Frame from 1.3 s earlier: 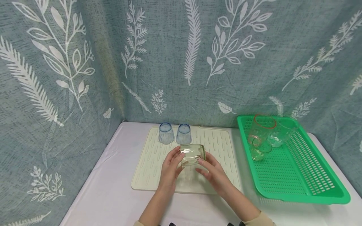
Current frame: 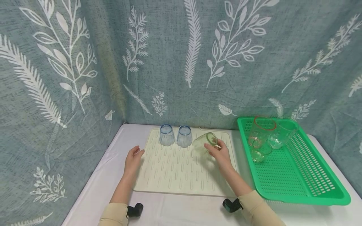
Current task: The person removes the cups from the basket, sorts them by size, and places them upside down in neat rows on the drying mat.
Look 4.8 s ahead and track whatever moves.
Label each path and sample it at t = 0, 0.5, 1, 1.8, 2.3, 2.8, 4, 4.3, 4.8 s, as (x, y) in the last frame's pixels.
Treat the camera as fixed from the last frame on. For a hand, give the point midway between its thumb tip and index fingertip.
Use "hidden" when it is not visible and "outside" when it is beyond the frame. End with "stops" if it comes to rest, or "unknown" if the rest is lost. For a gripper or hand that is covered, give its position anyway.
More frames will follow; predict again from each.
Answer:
right hand: (201, 140) (200, 134) (196, 133) (196, 133) (204, 131) (223, 133) (257, 145) (256, 147) (254, 149)

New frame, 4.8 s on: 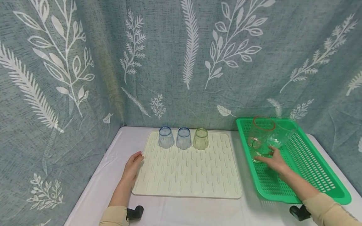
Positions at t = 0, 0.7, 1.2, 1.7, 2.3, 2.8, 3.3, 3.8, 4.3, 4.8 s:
small green glass: (260, 151) (260, 152) (260, 149) (261, 143) (253, 141) (230, 146) (213, 155) (203, 161) (200, 164) (199, 165)
right hand: (254, 149) (252, 149) (253, 145) (255, 141) (245, 138) (223, 143) (205, 153) (195, 158) (190, 164) (190, 162)

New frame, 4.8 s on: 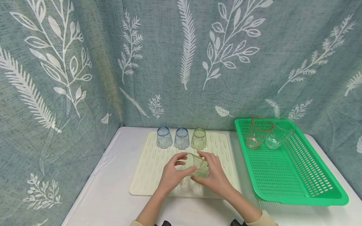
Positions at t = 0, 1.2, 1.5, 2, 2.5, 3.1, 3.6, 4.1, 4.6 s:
small green glass: (196, 165) (196, 156) (208, 151) (217, 144) (219, 141) stops
left hand: (184, 158) (173, 153) (149, 152) (133, 156) stops
right hand: (187, 162) (194, 152) (205, 146) (212, 140) (213, 137) (210, 136) (210, 136) (209, 135) (217, 128)

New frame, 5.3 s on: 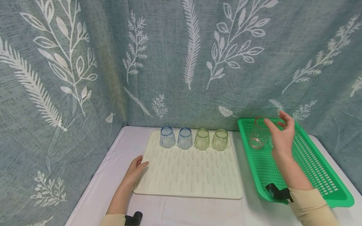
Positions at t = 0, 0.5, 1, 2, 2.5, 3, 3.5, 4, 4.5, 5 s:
tall clear glass: (282, 135) (282, 135) (282, 135) (282, 135) (288, 133) (297, 123) (281, 121) (244, 133) (223, 148) (215, 159)
right hand: (262, 115) (282, 119) (282, 128) (272, 134) (278, 132) (287, 120) (273, 118) (232, 136) (213, 150) (206, 159)

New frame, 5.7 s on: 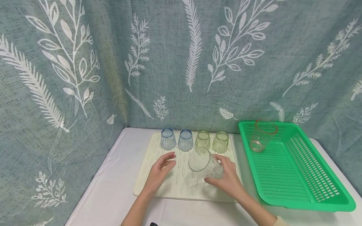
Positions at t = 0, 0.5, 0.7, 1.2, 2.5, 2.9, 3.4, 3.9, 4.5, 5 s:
tall clear glass: (205, 164) (200, 170) (200, 170) (200, 168) (187, 162) (186, 157) (177, 151) (165, 157) (162, 159) (162, 159)
left hand: (168, 155) (183, 162) (183, 163) (177, 160) (158, 156) (137, 156) (133, 160) stops
right hand: (201, 165) (196, 169) (195, 170) (198, 164) (191, 156) (188, 148) (173, 144) (158, 148) (153, 151) (157, 150)

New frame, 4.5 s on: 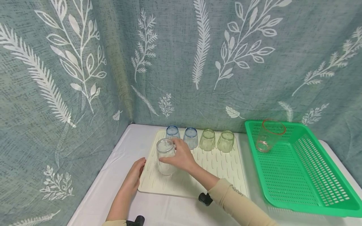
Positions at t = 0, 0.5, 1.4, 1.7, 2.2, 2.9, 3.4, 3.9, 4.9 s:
tall orange-tinted glass: (269, 136) (269, 136) (269, 136) (269, 136) (269, 136) (269, 136) (273, 130) (272, 130) (280, 123)
right hand: (158, 148) (162, 147) (211, 129) (238, 117) (263, 115) (265, 126) (261, 130) (256, 131) (261, 122)

